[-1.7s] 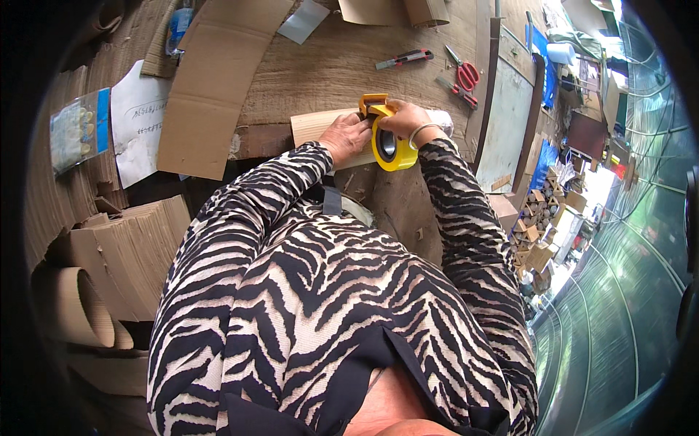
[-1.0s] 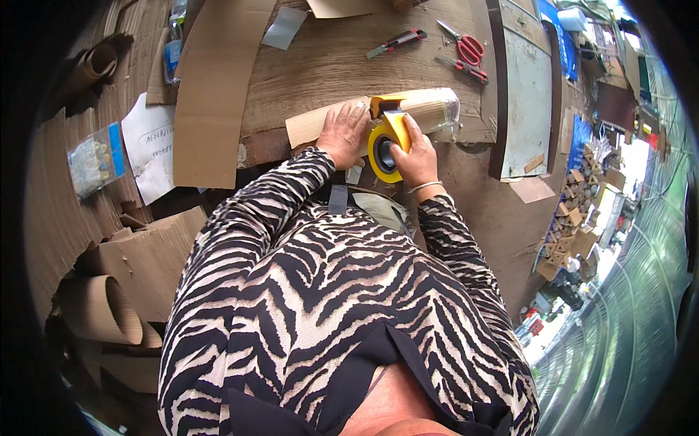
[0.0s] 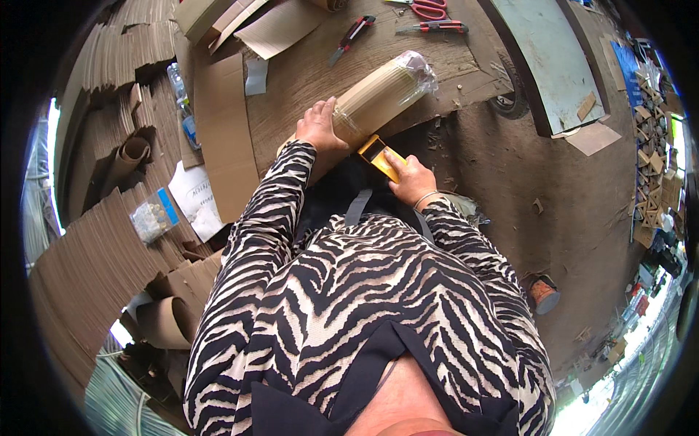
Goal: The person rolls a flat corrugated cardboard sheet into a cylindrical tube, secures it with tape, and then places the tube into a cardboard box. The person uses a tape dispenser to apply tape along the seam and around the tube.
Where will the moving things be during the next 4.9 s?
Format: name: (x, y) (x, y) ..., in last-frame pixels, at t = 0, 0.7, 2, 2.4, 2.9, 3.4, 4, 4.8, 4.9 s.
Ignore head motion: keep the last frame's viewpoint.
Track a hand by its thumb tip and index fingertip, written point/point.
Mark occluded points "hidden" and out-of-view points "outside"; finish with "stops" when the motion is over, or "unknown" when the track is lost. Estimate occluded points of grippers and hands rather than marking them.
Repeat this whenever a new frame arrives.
rolled corrugated cardboard tube: (358, 113) (337, 86) (323, 83) (321, 73) (319, 85) (307, 103) (319, 109) (313, 105) (305, 98)
yellow tape dispenser: (383, 159) (346, 119) (347, 114) (337, 115) (341, 115) (315, 118) (339, 129) (329, 125) (314, 113)
left hand: (345, 147)/(332, 98) (332, 124)/(322, 79) (302, 87)/(301, 73) (304, 107)/(293, 64) (280, 148)/(277, 141) (263, 165)/(263, 162) (276, 161)/(285, 169) (262, 155)/(272, 157) (249, 151)/(265, 149)
right hand: (394, 183)/(387, 154) (356, 148)/(351, 113) (360, 138)/(351, 107) (345, 139)/(340, 108) (354, 140)/(347, 108) (332, 139)/(318, 113) (358, 153)/(342, 123) (346, 145)/(329, 119) (331, 134)/(314, 109)

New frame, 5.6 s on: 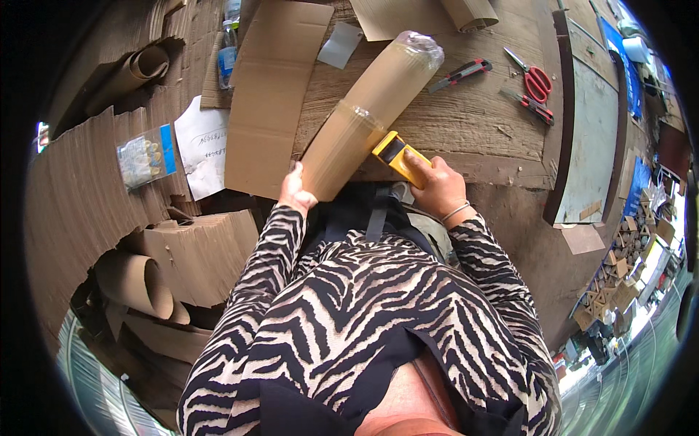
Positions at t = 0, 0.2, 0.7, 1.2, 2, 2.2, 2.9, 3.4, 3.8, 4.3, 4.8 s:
rolled corrugated cardboard tube: (362, 114) (351, 114) (337, 97) (310, 80) (294, 72) (285, 60) (275, 56) (311, 106) (322, 146) (325, 163) (304, 145)
yellow tape dispenser: (401, 158) (381, 150) (367, 148) (331, 109) (322, 101) (297, 86) (302, 86) (333, 89) (346, 60) (356, 82) (394, 126)
left hand: (297, 158)/(311, 161) (281, 165)/(288, 167) (334, 144)/(303, 107) (293, 117)/(272, 80) (277, 91)/(269, 64) (273, 90)/(257, 52) (259, 81)/(257, 45) (277, 119)/(298, 118) (262, 125)/(288, 109) (275, 216)/(286, 158) (266, 222)/(256, 190)
right hand: (413, 182)/(406, 154) (396, 172)/(385, 147) (385, 175)/(374, 143) (346, 129)/(334, 104) (338, 123)/(325, 97) (314, 108)/(302, 80) (318, 107)/(308, 79) (349, 98)/(328, 66) (334, 51)/(307, 45) (344, 76)/(313, 69) (405, 126)/(372, 100)

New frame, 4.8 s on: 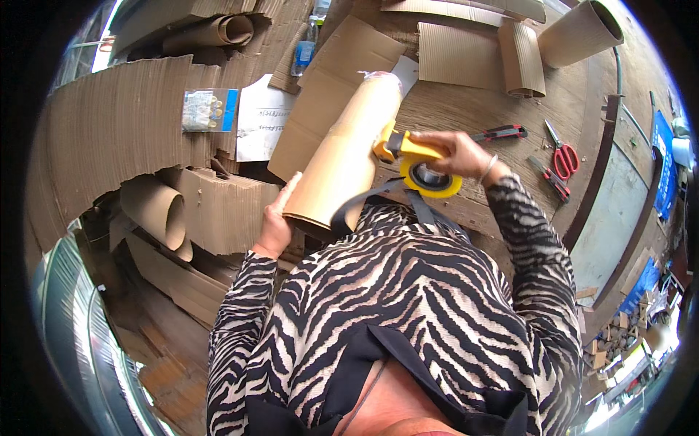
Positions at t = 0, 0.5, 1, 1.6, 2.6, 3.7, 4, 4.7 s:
rolled corrugated cardboard tube: (345, 153) (343, 165) (319, 154) (316, 150) (298, 124) (368, 168) (368, 168) (347, 185)
yellow tape dispenser: (421, 162) (383, 118) (375, 131) (397, 151) (390, 78) (446, 167) (456, 179) (414, 171)
left hand: (295, 202)/(296, 174) (297, 205)/(311, 170) (296, 223)/(293, 203) (275, 211)/(278, 183) (266, 157)/(269, 149) (333, 135)/(332, 121) (295, 188)/(292, 180) (313, 196)/(316, 161)
right hand: (429, 165)/(411, 136) (381, 115)/(354, 101) (374, 126)/(349, 108) (400, 152)/(378, 134) (403, 81)/(406, 46) (475, 187)/(449, 137) (481, 192)/(451, 148) (428, 170)/(395, 136)

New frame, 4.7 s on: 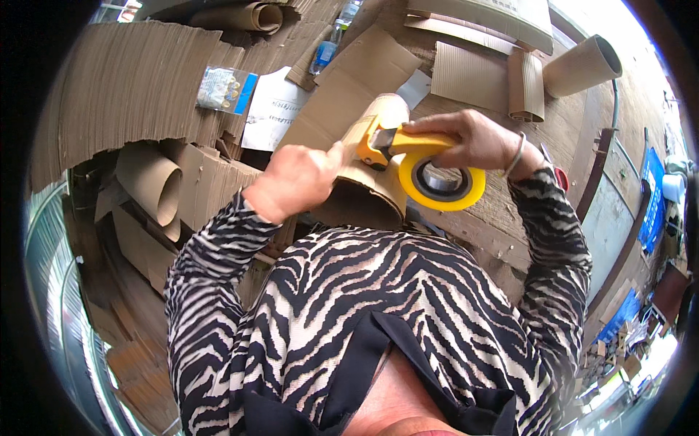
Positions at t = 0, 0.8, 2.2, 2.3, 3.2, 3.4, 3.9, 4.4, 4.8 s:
rolled corrugated cardboard tube: (366, 169) (328, 165) (293, 164) (294, 162) (307, 90) (349, 94) (379, 102) (374, 105) (363, 111)
yellow tape dispenser: (428, 166) (394, 181) (344, 136) (352, 136) (485, 196) (492, 202) (495, 211) (485, 218) (485, 218)
left hand: (327, 179)/(335, 146) (294, 197)/(295, 168) (267, 191)/(267, 179) (264, 189)/(265, 180) (256, 64)/(262, 62) (303, 47)/(313, 46) (317, 52)/(326, 47) (300, 70)/(309, 65) (285, 107)/(299, 94)
right hand: (441, 166)/(414, 133) (412, 176)/(385, 150) (356, 133)/(359, 105) (362, 132)/(366, 104) (488, 192)/(503, 183) (496, 197)/(510, 191) (491, 212)/(500, 209) (503, 130)/(510, 122) (487, 28)/(481, 33)

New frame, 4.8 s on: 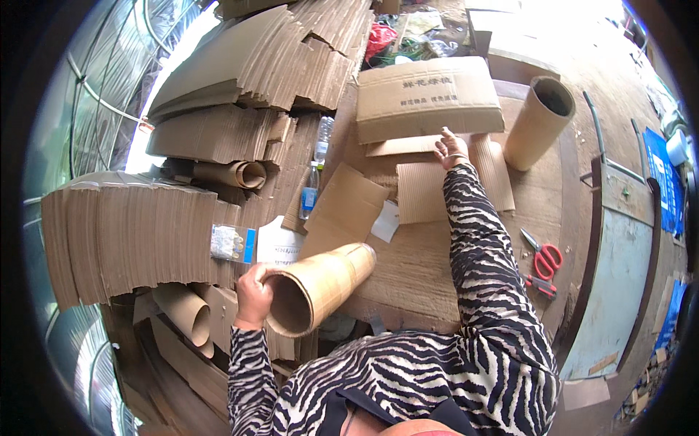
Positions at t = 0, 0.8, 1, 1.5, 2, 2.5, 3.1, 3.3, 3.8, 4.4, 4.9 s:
rolled corrugated cardboard tube: (319, 283) (318, 255) (301, 230) (321, 130) (344, 101) (341, 106) stops
yellow tape dispenser: (476, 321) (476, 321) (476, 321) (476, 321) (476, 321) (476, 321) (476, 321) (476, 321) (476, 321) (476, 321) (488, 313)
printed cardboard box: (428, 100) (359, 74) (373, 98) (514, 286) (465, 303) (439, 272) (428, 265) (420, 269) (397, 309) (414, 314) (409, 298)
left hand: (267, 279)/(275, 268) (268, 240)/(273, 233) (255, 206)/(263, 199) (281, 101)/(292, 96) (308, 71)/(309, 62) (346, 183)/(360, 177) (346, 187)/(350, 176) (354, 206)/(355, 184) (372, 283)/(386, 273) (380, 273)/(394, 272) (332, 246)/(337, 235)
right hand: (442, 125)/(441, 130) (446, 71)/(442, 49) (525, 140)/(516, 97) (526, 361)/(537, 349) (467, 370)/(484, 358) (458, 343)/(464, 332) (449, 330)/(458, 313) (442, 320)/(446, 305) (427, 315)/(427, 299) (471, 335)/(512, 313) (479, 319)/(498, 300)

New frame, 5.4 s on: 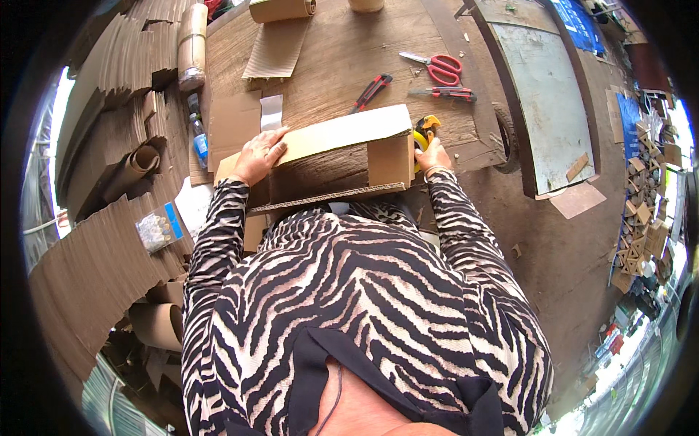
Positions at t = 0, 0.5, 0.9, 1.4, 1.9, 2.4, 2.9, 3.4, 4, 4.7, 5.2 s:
yellow tape dispenser: (423, 136) (429, 140) (429, 140) (429, 140) (429, 140) (429, 140) (429, 140) (429, 140) (429, 140) (429, 140) (444, 138)
printed cardboard box: (328, 161) (325, 158) (308, 170) (315, 166) (315, 159) (333, 132) (339, 133) (340, 129) (336, 132) (336, 152) (335, 143)
left hand: (281, 146)/(284, 130) (291, 161)/(282, 132) (264, 217)/(255, 202) (270, 175)/(253, 168) (245, 159)/(242, 158) (274, 79)/(266, 67) (314, 53)/(312, 38) (291, 55)/(292, 52) (300, 59)/(297, 55) (307, 85)/(291, 64) (307, 84)/(296, 65)
right hand: (414, 150)/(434, 140) (416, 119)/(420, 95) (382, 136)/(371, 124) (384, 141)/(373, 116) (401, 144)/(398, 110) (395, 183)/(402, 141) (355, 122)/(369, 79) (309, 51)/(304, 47) (305, 52)/(302, 48) (296, 53)/(303, 35) (436, 131)/(456, 110)

